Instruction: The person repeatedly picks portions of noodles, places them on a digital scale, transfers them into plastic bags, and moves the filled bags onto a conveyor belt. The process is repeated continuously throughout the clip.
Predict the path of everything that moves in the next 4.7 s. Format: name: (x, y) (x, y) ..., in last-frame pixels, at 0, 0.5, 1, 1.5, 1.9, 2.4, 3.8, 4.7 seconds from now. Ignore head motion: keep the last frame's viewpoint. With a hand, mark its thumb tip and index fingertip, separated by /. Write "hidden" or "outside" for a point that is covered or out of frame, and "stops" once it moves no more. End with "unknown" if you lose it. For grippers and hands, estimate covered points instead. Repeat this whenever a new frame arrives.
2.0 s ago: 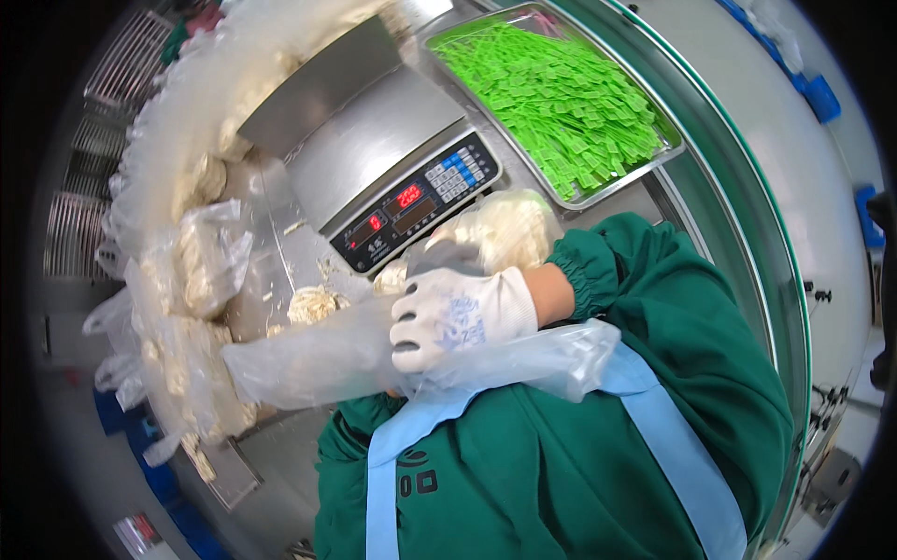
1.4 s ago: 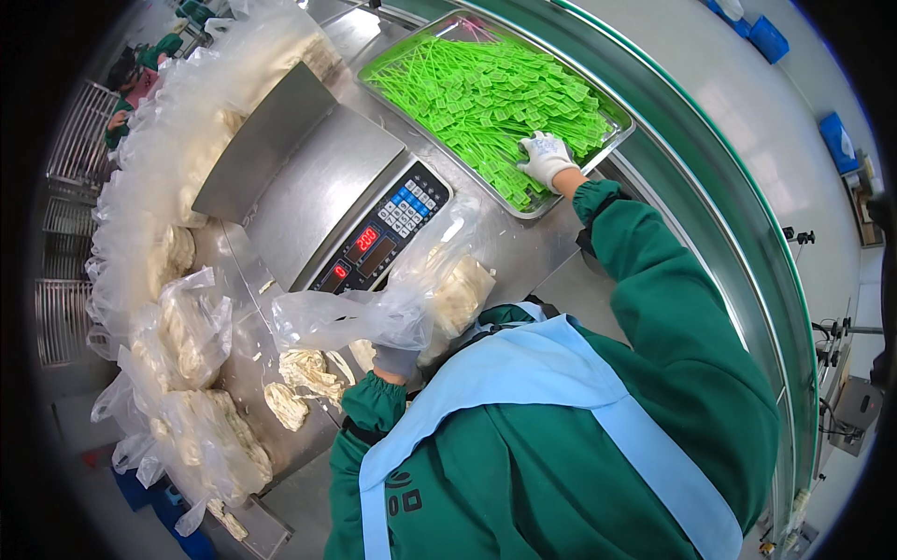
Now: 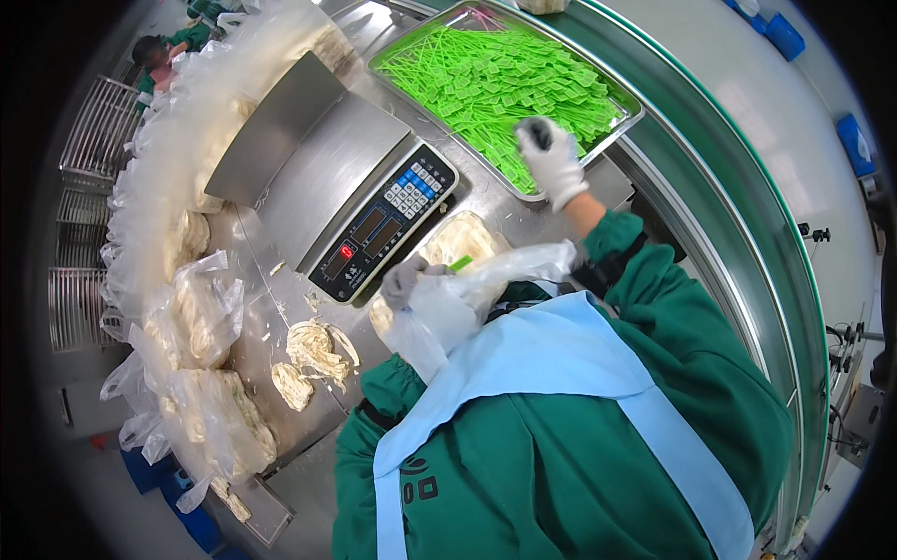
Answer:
clear plastic bag of noodles: (446, 266) (471, 250) (407, 308) (404, 306) (400, 308) (375, 308) (221, 481) (752, 138)
green plastic zip tie: (458, 263) (449, 265) (438, 267) (423, 281) (423, 283) hidden hidden (659, 106)
left hand: (453, 284)/(444, 274) (417, 261)/(410, 246) (407, 273)/(411, 272) (412, 296)/(414, 273) (415, 296)/(414, 273) (420, 272)/(423, 256) (362, 272)/(356, 254) (689, 155)/(680, 145)
right hand: (514, 129)/(517, 131) (423, 341)/(392, 320) (448, 255)/(431, 271) (432, 281)/(451, 297) (428, 281)/(441, 293) (423, 276)/(427, 277) (476, 119)/(458, 123) (741, 154)/(732, 158)

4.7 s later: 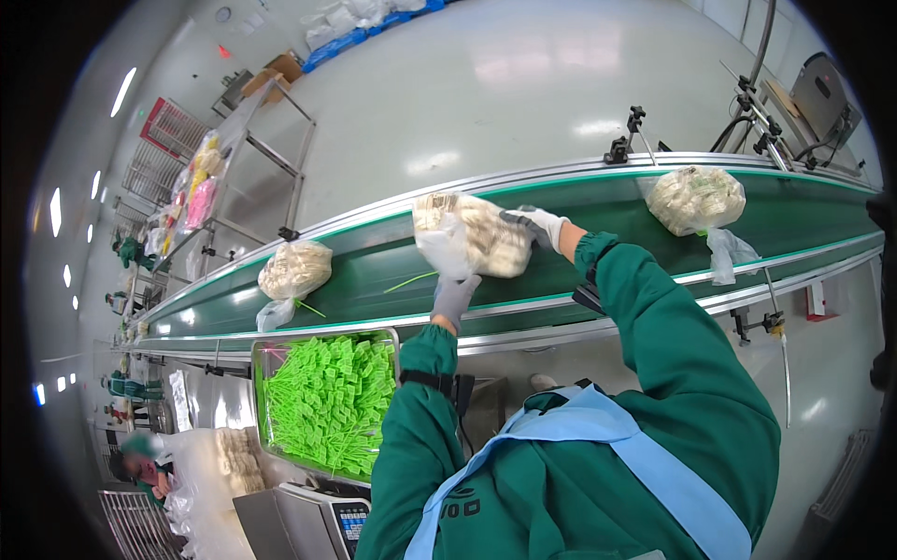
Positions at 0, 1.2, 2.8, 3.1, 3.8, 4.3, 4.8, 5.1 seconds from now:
clear plastic bag of noodles: (472, 235) (445, 489) hidden hidden hidden hidden hidden hidden
left hand: (475, 276)/(464, 272) outside outside outside outside outside outside outside
right hand: (501, 214)/(505, 215) (429, 559)/(415, 554) (428, 510)/(401, 498) outside/(429, 559) outside outside outside outside

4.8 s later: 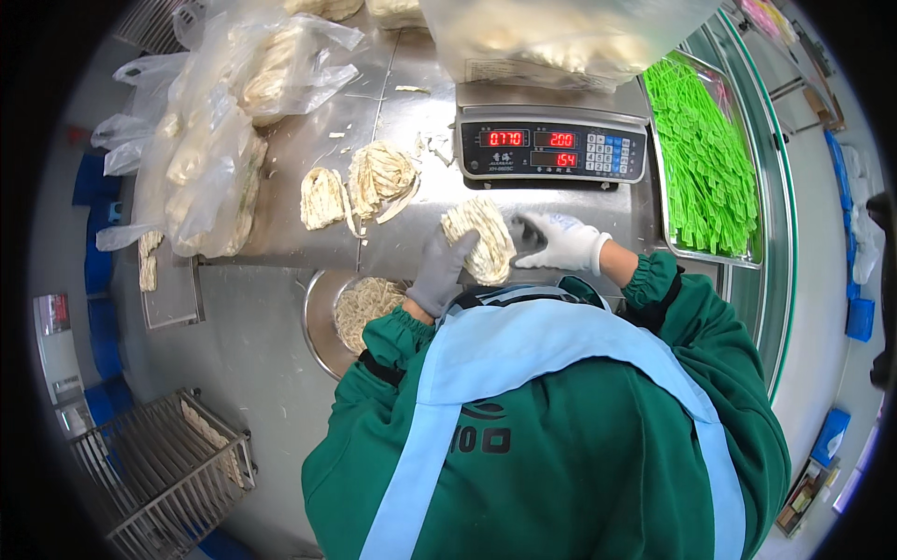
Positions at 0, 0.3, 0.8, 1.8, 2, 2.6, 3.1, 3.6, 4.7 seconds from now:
clear plastic bag of noodles: (554, 39) (554, 39) (554, 39) (554, 39) (554, 39) (554, 39) (560, 38) (592, 55) (572, 242)
folded bundle of dried noodles: (479, 238) (504, 244) (514, 239) (493, 233) (494, 236) hidden hidden hidden hidden
left hand: (480, 232)/(483, 212) (496, 235)/(500, 224) (481, 212)/(474, 192) (487, 215)/(478, 192) (485, 213)/(487, 202) (397, 178)/(364, 164) outside unknown
right hand: (509, 262)/(507, 226) (497, 227)/(491, 203) (515, 212)/(506, 195) (492, 195)/(485, 181) (498, 200)/(492, 186) outside unknown

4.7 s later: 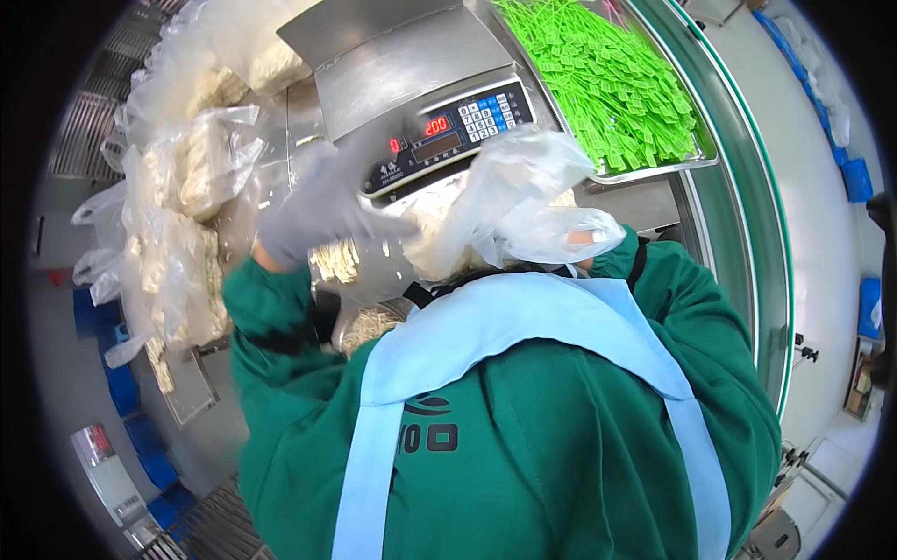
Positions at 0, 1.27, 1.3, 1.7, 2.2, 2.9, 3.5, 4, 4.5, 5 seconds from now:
clear plastic bag of noodles: (484, 217) (493, 204) (491, 205) (474, 206) (497, 184) (480, 204) (480, 199) (488, 195) (480, 197) (477, 197)
green plastic zip tie: hidden hidden hidden (494, 195) (482, 192) (465, 189) (448, 195) (450, 204) (459, 244) (458, 255)
left hand: (444, 224)/(439, 112) (496, 176)/(500, 153) (495, 188)/(501, 162) (482, 216)/(488, 204) (460, 175)/(457, 171) (446, 201)/(455, 203) (446, 215)/(453, 206) (449, 209)/(464, 208) (463, 234)/(461, 206) (469, 229)/(464, 201)
right hand: (525, 264)/(502, 229) (642, 145)/(648, 142) (630, 146)/(636, 140) (528, 214)/(513, 201) (418, 257)/(415, 234) (480, 210)/(489, 236) (466, 217)/(475, 243) (465, 210)/(473, 235) (463, 219)/(463, 237) (469, 243)/(453, 226)

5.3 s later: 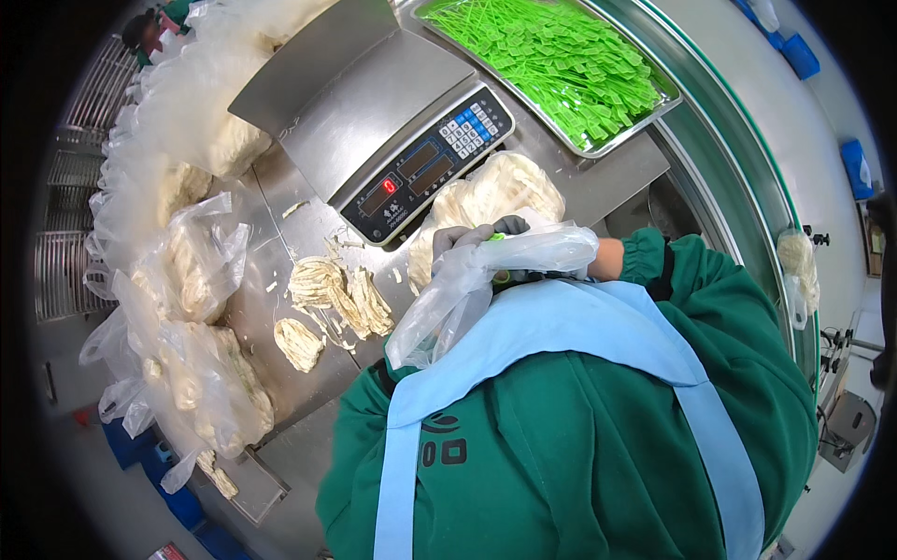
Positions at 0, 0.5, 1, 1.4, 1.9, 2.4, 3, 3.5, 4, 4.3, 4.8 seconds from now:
clear plastic bag of noodles: (491, 210) (461, 219) (478, 245) (489, 228) (785, 149) (769, 169) (796, 223) (796, 223) (796, 223) (796, 223) hidden
clear plastic bag of noodles: (175, 188) (175, 188) (175, 188) (175, 188) (175, 188) (175, 188) (175, 188) (175, 188) (175, 188) (165, 207) (190, 226)
green plastic zip tie: (498, 244) (502, 239) (494, 218) (484, 193) hidden hidden (769, 213) hidden hidden hidden hidden
left hand: (490, 239)/(484, 233) (493, 246)/(489, 232) (483, 255)/(481, 242) (459, 250)/(457, 237) (744, 172)/(734, 157) (726, 187)/(724, 181) (678, 122)/(678, 119) (231, 223)/(212, 234) (170, 121)/(151, 145) (115, 173)/(122, 159) unknown
right hand: (497, 260)/(482, 253) (482, 210)/(479, 201) (407, 164)/(412, 160) (520, 121)/(523, 112) (743, 182)/(719, 160) (775, 175)/(771, 184) (683, 192)/(673, 173) (523, 240)/(521, 230) (522, 219)/(528, 215) (525, 219)/(531, 216) (517, 212)/(515, 212)

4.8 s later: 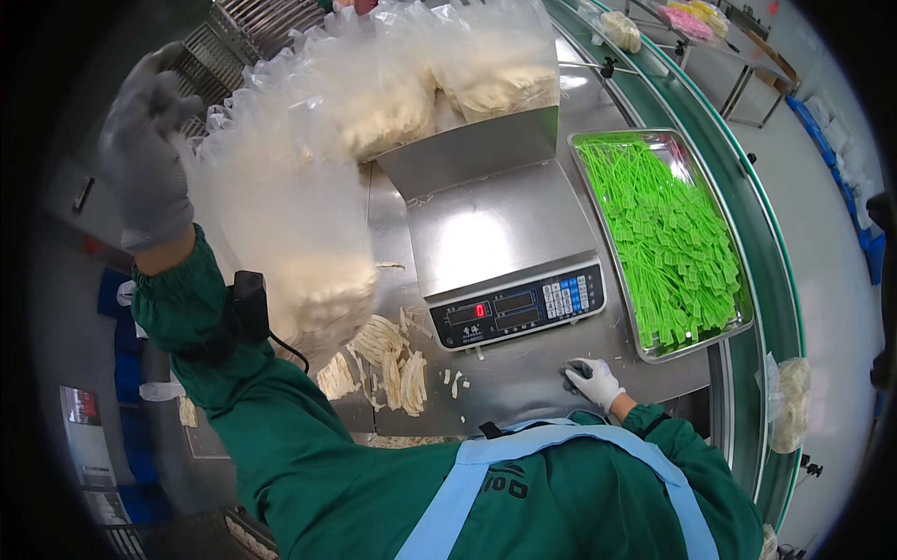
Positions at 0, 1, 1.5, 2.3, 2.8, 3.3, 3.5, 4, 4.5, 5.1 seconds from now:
clear plastic bag of noodles: (301, 266) (449, 220) (506, 206) (506, 206) (506, 206) (506, 206) (506, 206) (506, 206) (507, 231) (515, 266)
small portion of dried noodles: (411, 382) (411, 382) (411, 382) (411, 382) (407, 371) (450, 394) (442, 364) hidden hidden hidden
folded bundle of dried noodles: hidden hidden hidden (327, 361) (348, 371) (348, 371) (348, 371) hidden hidden hidden
right hand: (568, 372)/(566, 370) (566, 363)/(562, 363) (566, 363)/(562, 362) (567, 359)/(562, 358) (556, 363)/(559, 357) (441, 366)/(437, 342) (467, 308)/(463, 271) (500, 158)/(492, 154) (527, 103)/outside (680, 79)/(673, 72)

